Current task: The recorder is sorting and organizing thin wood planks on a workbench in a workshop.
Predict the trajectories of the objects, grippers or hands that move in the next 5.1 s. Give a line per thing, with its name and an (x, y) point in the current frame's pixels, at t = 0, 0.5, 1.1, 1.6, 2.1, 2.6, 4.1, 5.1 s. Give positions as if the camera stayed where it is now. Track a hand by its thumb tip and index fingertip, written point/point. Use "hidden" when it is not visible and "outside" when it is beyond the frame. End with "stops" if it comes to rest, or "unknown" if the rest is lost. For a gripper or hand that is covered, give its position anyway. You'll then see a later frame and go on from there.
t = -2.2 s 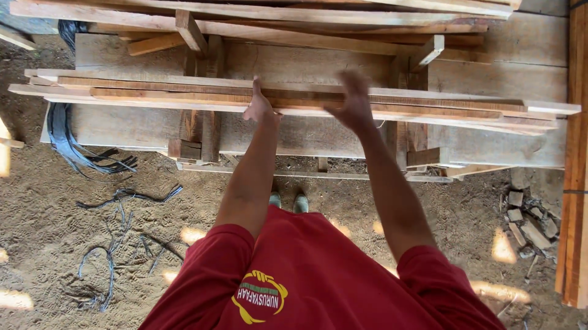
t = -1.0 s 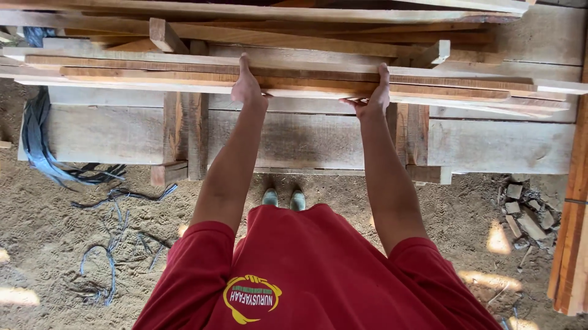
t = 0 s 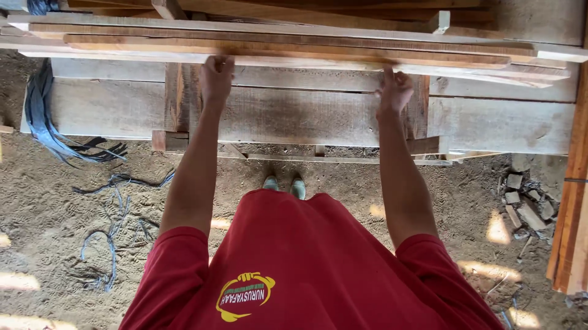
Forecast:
short orange wood plank: (287, 51) (276, 51) (276, 51) (276, 51) (276, 51) (276, 51) (284, 57) (277, 100)
long pale wood plank: (296, 31) (281, 31) stops
bunch of pale thin planks: (289, 62) (276, 61) stops
left hand: (232, 62)/(230, 63) (205, 71)/(201, 35) (208, 77)/(210, 40) (205, 80)/(205, 41) (201, 78)/(207, 40) (203, 76)/(207, 40) (214, 43)/(216, 60) (220, 99)/(227, 112)
right hand: (388, 67)/(392, 70) (372, 71)/(376, 49) (384, 60)/(382, 48) (382, 60)/(376, 51) (379, 56)/(377, 52) (382, 59)/(379, 51) (391, 52)/(384, 65) (373, 102)/(371, 115)

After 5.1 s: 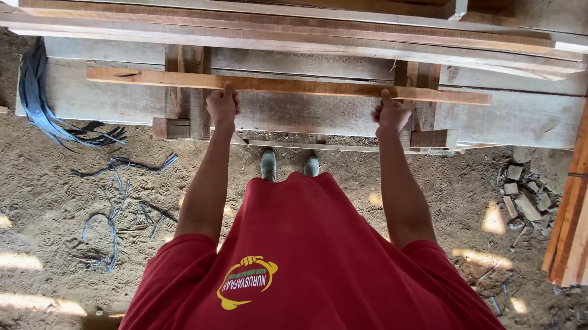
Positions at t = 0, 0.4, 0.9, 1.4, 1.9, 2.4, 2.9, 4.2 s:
short orange wood plank: (289, 86) (287, 89) (291, 117) stops
reddish-brown wood plank: (285, 22) (285, 22) (285, 22) (285, 22) (285, 22) (285, 22) (285, 22) (287, 85)
left hand: (230, 83)/(237, 98) (235, 83)/(231, 76) (245, 112)/(239, 105) (284, 116)/(280, 112) (243, 109)/(242, 111) (221, 96)/(215, 102) (222, 29)/(210, 3) (233, 85)/(223, 75)
right hand: (386, 91)/(383, 104) (355, 91)/(361, 82) (361, 118)/(363, 115) (323, 116)/(328, 116) (368, 120)/(371, 118) (388, 107)/(392, 115) (389, 30)/(393, 15) (368, 99)/(378, 88)

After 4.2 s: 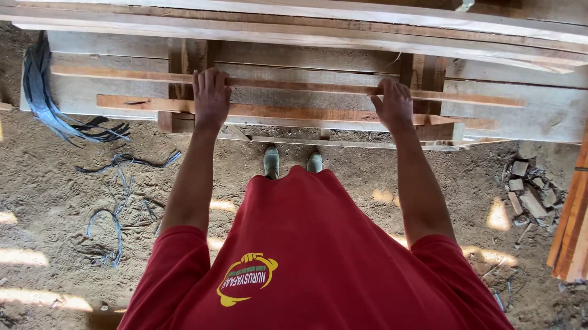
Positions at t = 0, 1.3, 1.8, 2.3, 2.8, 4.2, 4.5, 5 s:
reddish-brown wood plank: (289, 85) (286, 114) (283, 112) (287, 113) (286, 113) (286, 113) hidden hidden
long pale wood plank: (296, 9) (296, 9) (296, 9) (296, 9) (296, 9) (296, 91) (302, 113) (300, 107)
left hand: (235, 85)/(225, 75) (242, 125)/(225, 102) (288, 118)/(291, 114) (222, 121)/(220, 106) (219, 41)/(214, 30) (205, 83)/(204, 80) (212, 107)/(209, 105) (206, 113)/(206, 99)
right hand: (372, 98)/(381, 87) (367, 129)/(379, 109) (315, 118)/(315, 111) (394, 128)/(400, 114) (398, 63)/(407, 44) (403, 96)/(402, 94) (385, 124)/(395, 116) (393, 124)/(396, 108)

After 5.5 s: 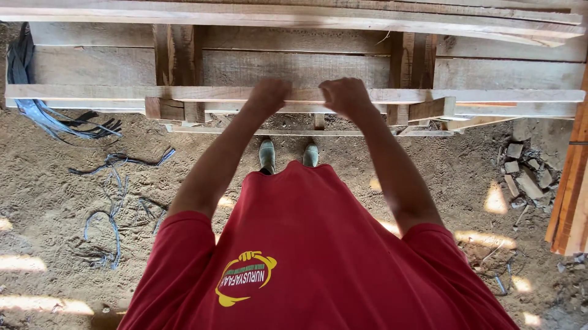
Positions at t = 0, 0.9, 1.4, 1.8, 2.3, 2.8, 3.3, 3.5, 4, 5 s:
long brown-sided wood plank: hidden hidden (280, 25) (278, 22) (277, 58) (278, 64) (275, 85) (277, 86) (279, 91) (277, 92)
left hand: (283, 104)/(280, 95) (212, 115)/(206, 93) (214, 31)/(214, 12) (208, 33)/(210, 7) (220, 73)/(216, 53) (225, 63)/(217, 53) (212, 85)/(215, 79) (217, 86)/(215, 79) (276, 90)/(274, 86) (214, 25)/(217, 7)
right hand: (326, 103)/(326, 94) (389, 113)/(393, 99) (379, 39)/(381, 6) (370, 27)/(376, 11) (366, 61)/(371, 56) (365, 63)/(371, 56) (367, 89)/(367, 83) (366, 89)/(367, 83) (320, 90)/(325, 87) (370, 22)/(372, 11)

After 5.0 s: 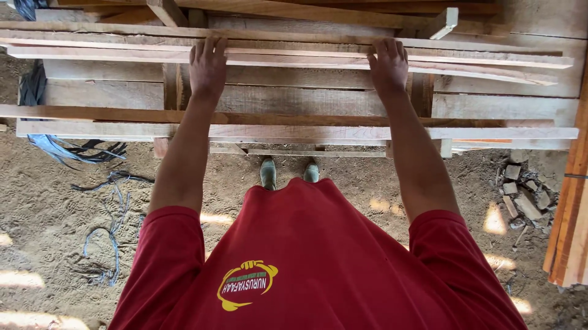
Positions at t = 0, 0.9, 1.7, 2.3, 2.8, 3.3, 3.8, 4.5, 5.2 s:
long tan wood plank: (287, 48) (285, 54) (285, 112) (286, 115) (283, 115) (286, 114) (283, 115) (296, 102) (296, 102)
left hand: (221, 55)/(224, 40) (219, 56)/(216, 50) (229, 104)/(224, 103) (266, 112)/(262, 110) (211, 108)/(206, 113) (211, 99)/(207, 106) (217, 106)/(209, 114) (225, 43)/(218, 18) (228, 40)/(218, 30)
right hand: (372, 54)/(373, 45) (370, 60)/(378, 60) (360, 106)/(365, 106) (319, 113)/(327, 113) (376, 103)/(386, 107) (381, 100)/(391, 106) (384, 103)/(392, 108) (371, 43)/(377, 29) (374, 48)/(380, 36)

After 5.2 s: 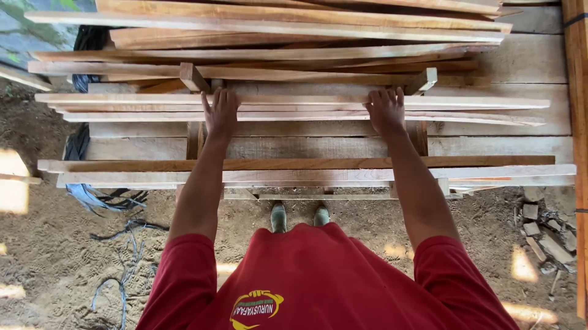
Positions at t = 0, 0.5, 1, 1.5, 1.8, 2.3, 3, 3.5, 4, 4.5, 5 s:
long cream wood plank: (294, 99) (299, 139) (302, 143) (302, 149) (297, 152) (295, 152) (296, 153) (300, 149) stops
left hand: (240, 104)/(231, 97) (243, 141)/(237, 135) (256, 143)/(242, 141) (254, 151)/(243, 139) (252, 155)/(240, 144) (246, 153)/(241, 145) (240, 133)/(235, 146) (253, 136)/(247, 145) (266, 139)/(258, 147) (296, 142)/(289, 151) (250, 142)/(243, 147)
right hand: (368, 107)/(372, 97) (370, 145)/(376, 138) (361, 148)/(369, 137) (363, 155)/(375, 144) (365, 156)/(376, 145) (367, 155)/(374, 145) (368, 137)/(376, 143) (363, 128)/(374, 143) (360, 131)/(369, 145) (321, 139)/(327, 147) (369, 142)/(378, 149)

